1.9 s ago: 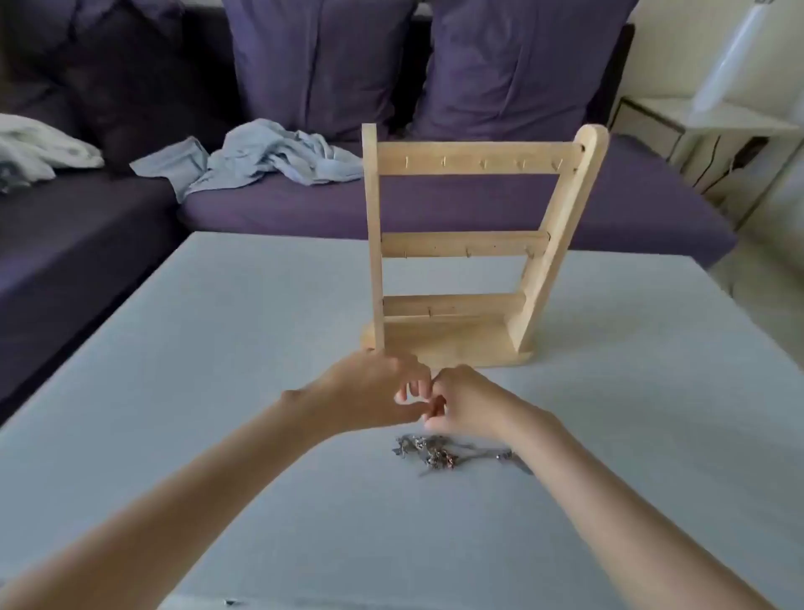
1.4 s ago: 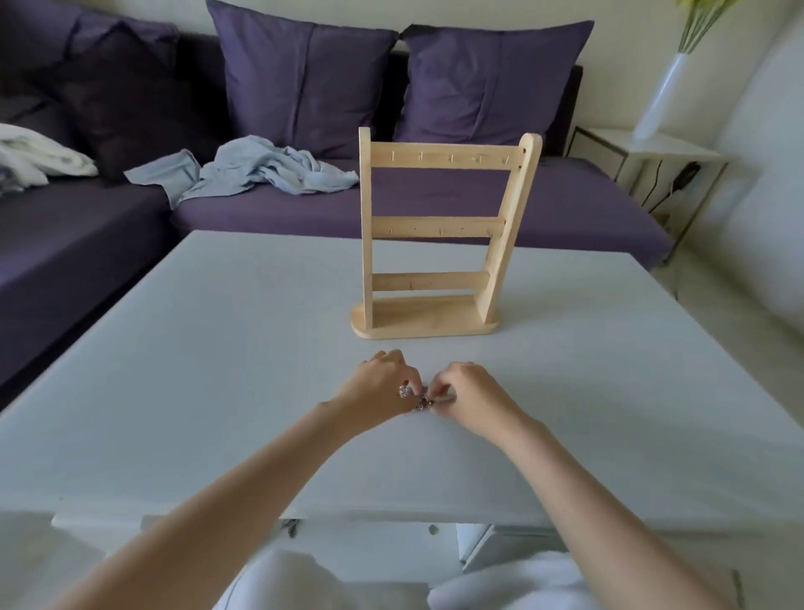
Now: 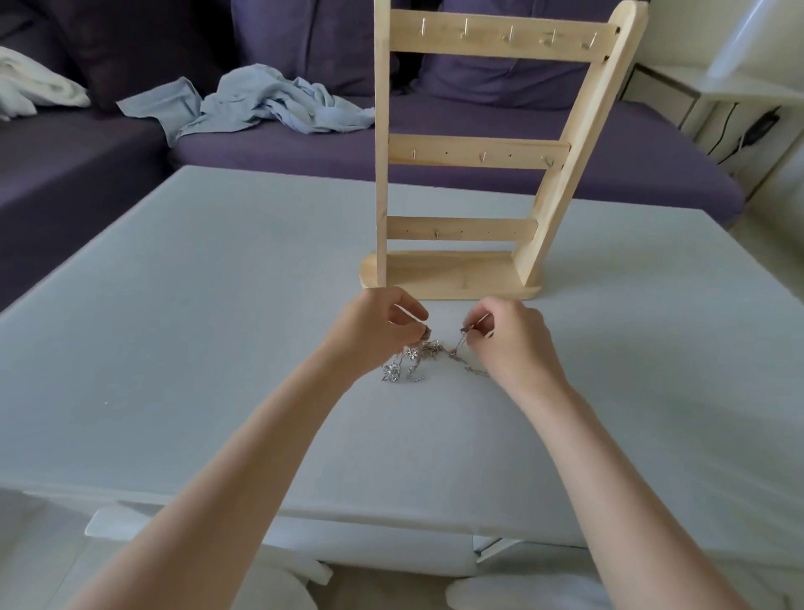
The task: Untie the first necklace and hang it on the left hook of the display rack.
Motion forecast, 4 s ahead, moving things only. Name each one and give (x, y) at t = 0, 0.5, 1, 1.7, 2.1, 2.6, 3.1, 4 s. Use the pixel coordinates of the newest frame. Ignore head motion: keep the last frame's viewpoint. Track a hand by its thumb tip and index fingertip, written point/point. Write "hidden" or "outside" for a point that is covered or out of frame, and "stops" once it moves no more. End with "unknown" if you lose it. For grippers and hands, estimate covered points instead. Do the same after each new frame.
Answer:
silver necklace with pendant: (412, 352) (426, 321) (430, 333) (430, 339) (427, 329) (427, 327) (434, 330) (423, 344)
left hand: (417, 328)/(425, 321) (415, 306)/(422, 299) (424, 314)/(434, 314) (422, 321)/(429, 317) (415, 310)/(423, 317) (418, 308)/(421, 315) (426, 312)/(420, 314) (427, 317)/(426, 321)
right hand: (478, 330)/(462, 325) (438, 304)/(432, 310) (439, 314)/(434, 317) (428, 312)/(428, 323) (425, 309)/(430, 316) (424, 305)/(429, 315) (429, 302)/(430, 313) (434, 319)/(448, 306)

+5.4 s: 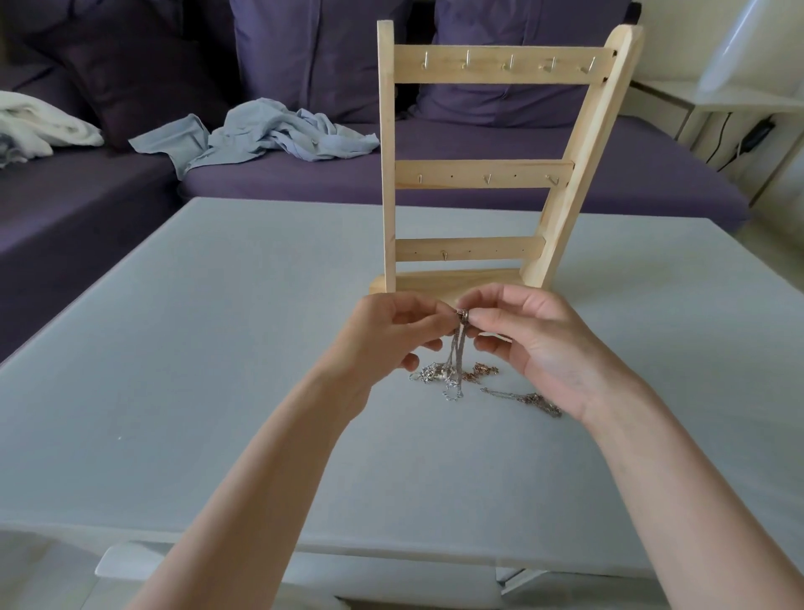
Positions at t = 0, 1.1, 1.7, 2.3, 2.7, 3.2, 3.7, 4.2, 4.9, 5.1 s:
silver necklace with pendant: (459, 345) (450, 358) (451, 366) (460, 386) (459, 390) (455, 393) (459, 393) (447, 332) (455, 345) (455, 356)
left hand: (457, 316)/(459, 323) (446, 332)/(453, 334) (447, 348)/(448, 346) (473, 352)/(458, 336) (454, 352)/(437, 321) (467, 354)/(444, 328) (471, 356)/(450, 323) (466, 323)/(435, 303) (452, 319)/(436, 294) (462, 326)/(453, 295)
right hand: (464, 318)/(455, 309) (456, 337)/(463, 324) (455, 348)/(472, 325) (461, 342)/(483, 321) (461, 350)/(471, 320) (462, 348)/(471, 322) (453, 345)/(475, 318) (456, 321)/(486, 299) (449, 315)/(467, 296) (454, 321)/(471, 299)

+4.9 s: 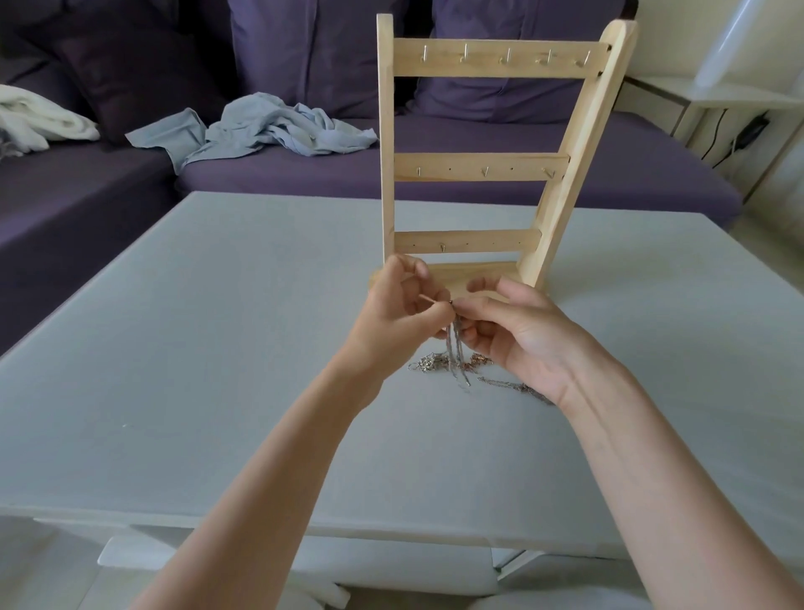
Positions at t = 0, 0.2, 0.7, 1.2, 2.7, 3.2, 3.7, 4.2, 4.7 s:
silver necklace with pendant: (454, 333) (453, 344) (449, 327) (454, 350) (465, 306) (428, 322) (412, 326) (396, 333) (411, 345)
left hand: (450, 309)/(435, 284) (460, 316)/(451, 285) (444, 297)/(429, 283) (456, 304)/(460, 280) (403, 301)/(419, 305) (378, 235)/(392, 241) (321, 244)/(348, 254) (291, 231)/(315, 227) (419, 231)/(445, 238)
right hand: (448, 304)/(465, 286) (452, 311)/(469, 289) (448, 305)/(480, 288) (460, 323)/(473, 314) (507, 272)/(525, 277) (457, 343)/(450, 357) (469, 376)/(463, 361) (483, 390)/(473, 388) (451, 346)/(453, 343)

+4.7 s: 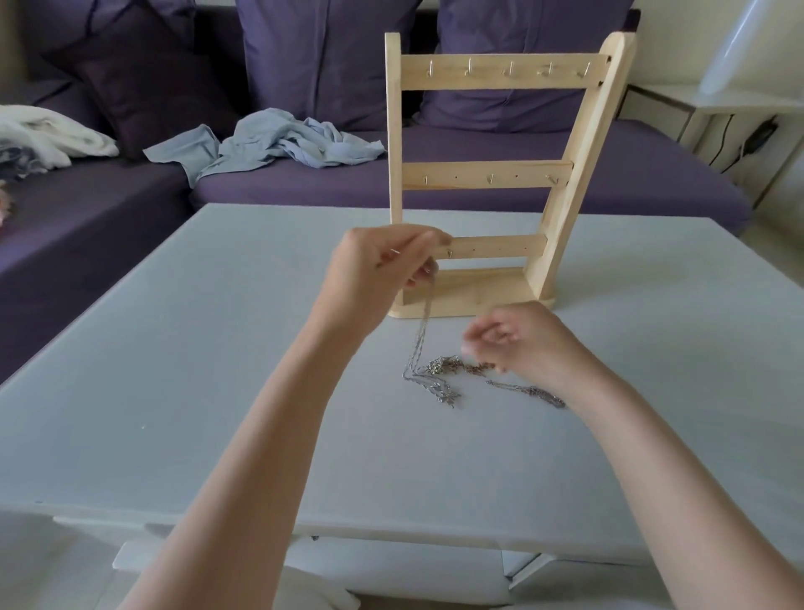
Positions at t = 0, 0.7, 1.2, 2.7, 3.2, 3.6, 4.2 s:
silver necklace with pendant: (420, 346) (459, 345) (454, 343) (478, 206) (429, 192) (430, 182) (427, 193)
left hand: (427, 236)/(452, 242) (459, 288)/(474, 296) (463, 291)/(464, 293) (465, 50)/(499, 77) (395, 107)/(420, 106) (393, 108)/(417, 121) (415, 215)/(431, 223)
right hand: (459, 348)/(461, 345) (459, 308)/(461, 306) (477, 292)/(472, 294) (467, 70)/(460, 87) (450, 71)/(440, 79) (452, 44)/(443, 67) (440, 146)/(437, 148)

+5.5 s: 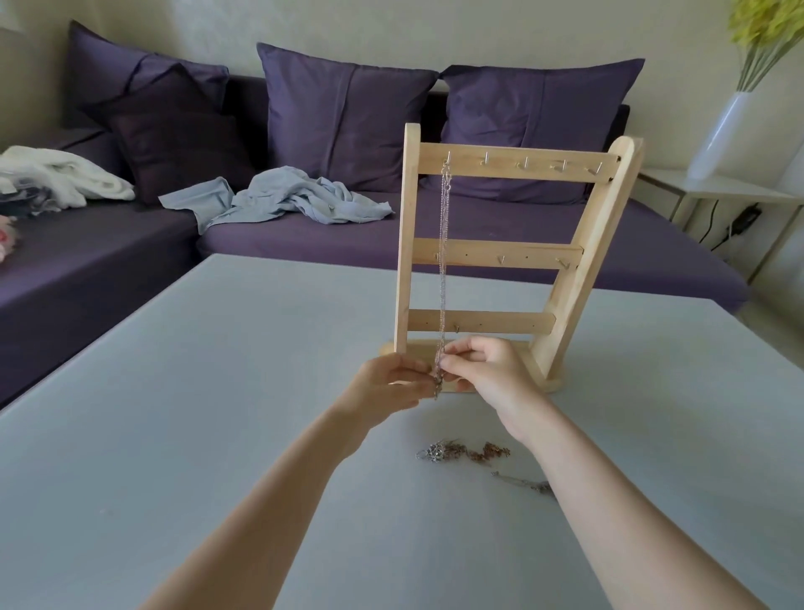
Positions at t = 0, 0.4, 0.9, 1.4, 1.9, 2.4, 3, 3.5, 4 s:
silver necklace with pendant: (442, 283) (438, 275) (438, 282) (441, 279) (443, 264) (441, 221) (440, 256) (439, 276) (435, 277)
left hand: (435, 386)/(433, 371) (438, 389)/(442, 386) (437, 392)/(434, 392) (430, 396)/(432, 391) (451, 282)/(461, 280) (455, 141)/(471, 152) (415, 168)/(432, 187) (423, 232)/(440, 243) (416, 335)/(430, 344)
right hand: (439, 360)/(439, 358) (433, 371)/(425, 364) (429, 378)/(426, 380) (434, 290)/(432, 296) (441, 186)/(430, 192) (448, 93)/(436, 99) (476, 146)/(465, 174) (462, 221)/(454, 231) (434, 335)/(434, 341)

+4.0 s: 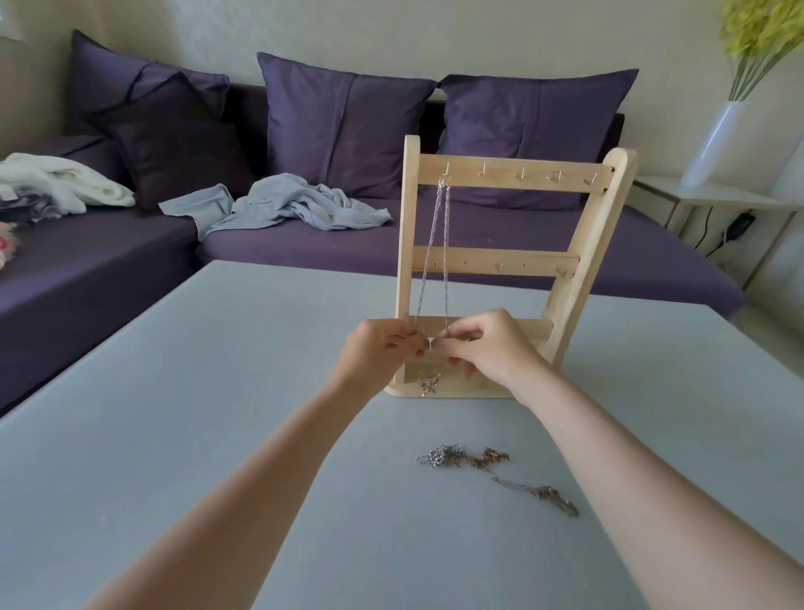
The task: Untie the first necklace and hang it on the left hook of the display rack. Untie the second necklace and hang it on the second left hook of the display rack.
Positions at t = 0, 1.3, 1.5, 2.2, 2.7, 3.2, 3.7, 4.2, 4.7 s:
silver chain necklace: (443, 457) (439, 464) (452, 466) (424, 442) (434, 433) (460, 438) (462, 422) (463, 435) (464, 450)
left hand: (416, 343)/(430, 352) (444, 467)/(443, 455) (440, 460)/(445, 453) (422, 424)/(418, 405) (436, 414)/(436, 418) (455, 420)/(454, 422) (447, 405)/(449, 409) (460, 410)/(462, 414) (463, 421)/(462, 422)
right hand: (434, 343)/(434, 349) (459, 463)/(444, 458) (473, 452)/(454, 449) (427, 422)/(421, 422) (426, 438)/(428, 416) (478, 423)/(467, 429) (479, 421)/(476, 420) (465, 424)/(458, 440) (465, 424)/(465, 428)

